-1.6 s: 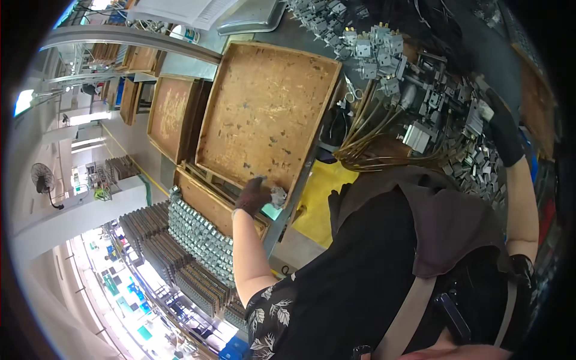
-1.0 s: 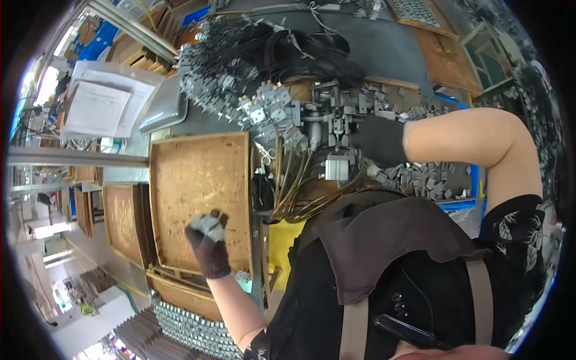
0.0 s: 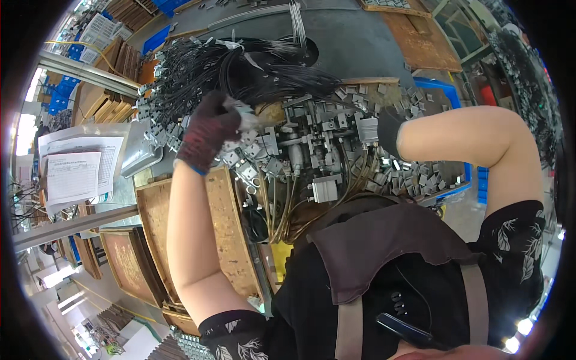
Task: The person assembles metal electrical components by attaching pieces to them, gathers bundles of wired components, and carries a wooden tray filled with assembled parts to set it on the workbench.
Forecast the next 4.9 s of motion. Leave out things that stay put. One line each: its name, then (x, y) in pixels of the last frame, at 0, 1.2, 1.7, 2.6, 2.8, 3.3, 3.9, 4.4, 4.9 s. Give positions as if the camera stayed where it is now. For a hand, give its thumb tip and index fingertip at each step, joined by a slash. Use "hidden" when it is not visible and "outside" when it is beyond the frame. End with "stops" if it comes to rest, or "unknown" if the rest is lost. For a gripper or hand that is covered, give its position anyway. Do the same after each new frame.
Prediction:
small silver metal component: (241, 117) (326, 164) hidden hidden hidden hidden hidden hidden hidden
small silver metal component: hidden hidden hidden hidden hidden hidden hidden (261, 311) (254, 300)
left hand: (239, 109)/(237, 102) (334, 176)/(325, 151) (316, 147)/(312, 138) (314, 154)/(304, 137) (312, 142)/(304, 129) (263, 120)/(269, 120) (257, 131)/(272, 139) (225, 309)/(209, 299) (259, 305)/(248, 296)
right hand: (385, 148)/(387, 144) (344, 160)/(315, 145) (318, 145)/(296, 138) (330, 148)/(319, 144) (331, 141)/(322, 133) (350, 97)/(351, 91) (372, 78)/(362, 69) (325, 152)/(313, 141) (286, 86)/(283, 96)

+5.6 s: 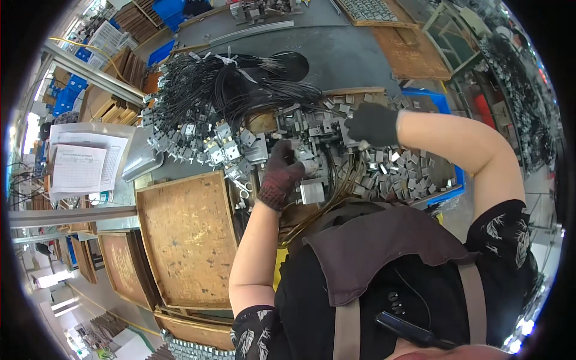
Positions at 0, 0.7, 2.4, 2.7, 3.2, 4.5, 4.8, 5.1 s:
small silver metal component: (308, 167) (237, 128) (313, 159) hidden hidden hidden hidden hidden
left hand: (308, 163)/(298, 144) (243, 129)/(229, 120) (309, 160)/(299, 147) (298, 158)/(294, 143) (297, 157)/(293, 143) (323, 161)/(313, 144) (231, 305)/(219, 296) outside
right hand: (364, 138)/(361, 137) (303, 138)/(300, 135) (326, 151)/(311, 145) (316, 154)/(307, 152) (298, 101)/(300, 90) (370, 112)/(369, 103) (350, 104)/(350, 104) (368, 99)/(366, 93)

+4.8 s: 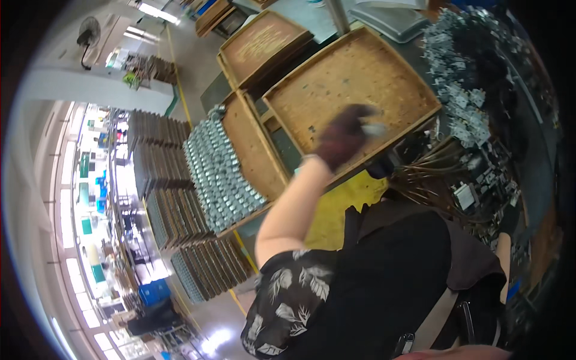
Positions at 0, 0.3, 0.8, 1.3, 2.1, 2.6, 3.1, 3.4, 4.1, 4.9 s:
small silver metal component: hidden hidden hidden hidden hidden hidden (333, 145) (313, 128) (466, 151) (517, 105)
small silver metal component: hidden hidden (268, 183) (263, 186) (350, 147) (373, 132) stops
left hand: (378, 134)/(373, 119) (247, 194)/(253, 170) (253, 204)/(269, 179) (257, 195)/(259, 177) (344, 150)/(336, 144) (352, 153)/(354, 145) (333, 149)/(331, 143) (316, 125)/(316, 121) (467, 154)/(471, 143) (518, 105)/(519, 110)
right hand: (512, 196)/(510, 197) (516, 212)/(518, 209) (505, 231)/(509, 224) (507, 207)/(512, 200) (511, 202)/(515, 200) (522, 211)/(526, 209) (520, 186)/(524, 183) (520, 193)/(524, 187) (500, 183)/(500, 178) (507, 206)/(506, 201)

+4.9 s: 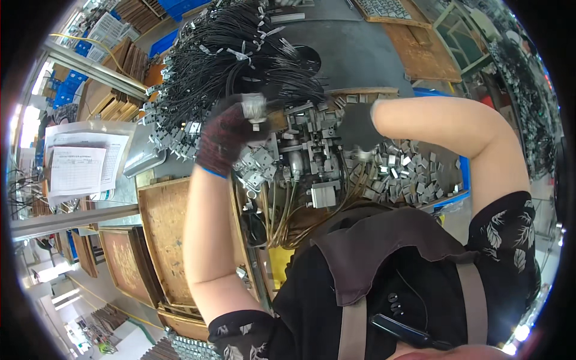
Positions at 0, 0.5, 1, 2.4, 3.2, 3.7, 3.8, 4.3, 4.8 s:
small silver metal component: (254, 107) (322, 160) (323, 157) hidden (325, 165) hidden hidden hidden hidden
left hand: (253, 108)/(262, 101) (328, 173)/(315, 157) (328, 169)/(313, 157) (316, 150)/(312, 139) (328, 168)/(314, 157) (312, 159)/(307, 144) (314, 150)/(305, 136) (319, 176)/(300, 161) (228, 288)/(211, 282)
right hand: (369, 152)/(363, 147) (339, 144)/(310, 140) (337, 149)/(313, 137) (317, 143)/(295, 137) (337, 154)/(326, 149) (331, 148)/(325, 141) (332, 144)/(327, 135) (340, 119)/(336, 106) (353, 111)/(353, 100)

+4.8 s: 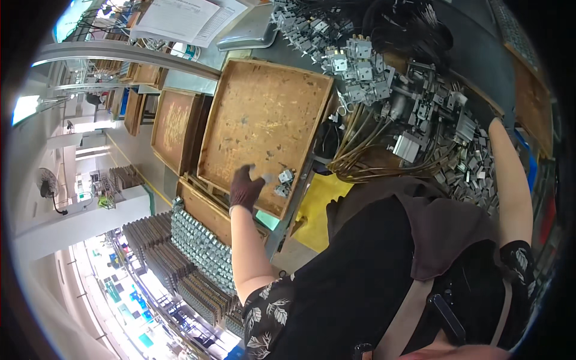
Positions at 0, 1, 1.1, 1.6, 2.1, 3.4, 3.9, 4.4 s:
small silver metal component: (283, 189) (333, 87) (368, 93) (429, 85) (423, 86) (420, 97) (423, 100) hidden
left hand: (267, 176)/(254, 164) (336, 89)/(333, 77) (372, 98)/(370, 83) (430, 86)/(430, 80) (430, 96)/(429, 88) (418, 99)/(419, 84) (423, 99)/(422, 92) (409, 105)/(410, 88)
right hand: (458, 96)/(461, 90) (429, 72)/(427, 65) (409, 52)/(409, 49) (468, 121)/(469, 118) (477, 118)/(478, 117) (430, 91)/(414, 71) (439, 101)/(431, 85) (427, 109)/(422, 102)

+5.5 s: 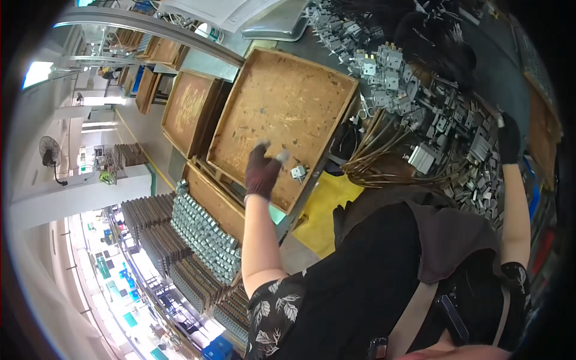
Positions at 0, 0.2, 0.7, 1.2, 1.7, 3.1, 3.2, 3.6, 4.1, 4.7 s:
small silver metal component: (299, 173) (299, 168) (296, 161) (381, 97) (444, 89) (437, 113) (437, 114) (438, 115) (437, 122) hidden
left hand: (291, 151)/(275, 141) (301, 171)/(282, 167) (305, 163)/(288, 155) (383, 110)/(381, 88) (443, 88)/(448, 89) (434, 111)/(438, 107) (434, 112)/(438, 107) (435, 127)/(440, 112) (435, 119)/(436, 95) (430, 109)/(432, 93)
right hand: (500, 119)/(502, 108) (497, 112)/(489, 102) (455, 122)/(454, 109) (463, 133)/(462, 130) (475, 129)/(474, 123) (452, 105)/(445, 88) (455, 104)/(450, 86) (451, 121)/(448, 107) (446, 121)/(441, 111) (450, 115)/(449, 101)

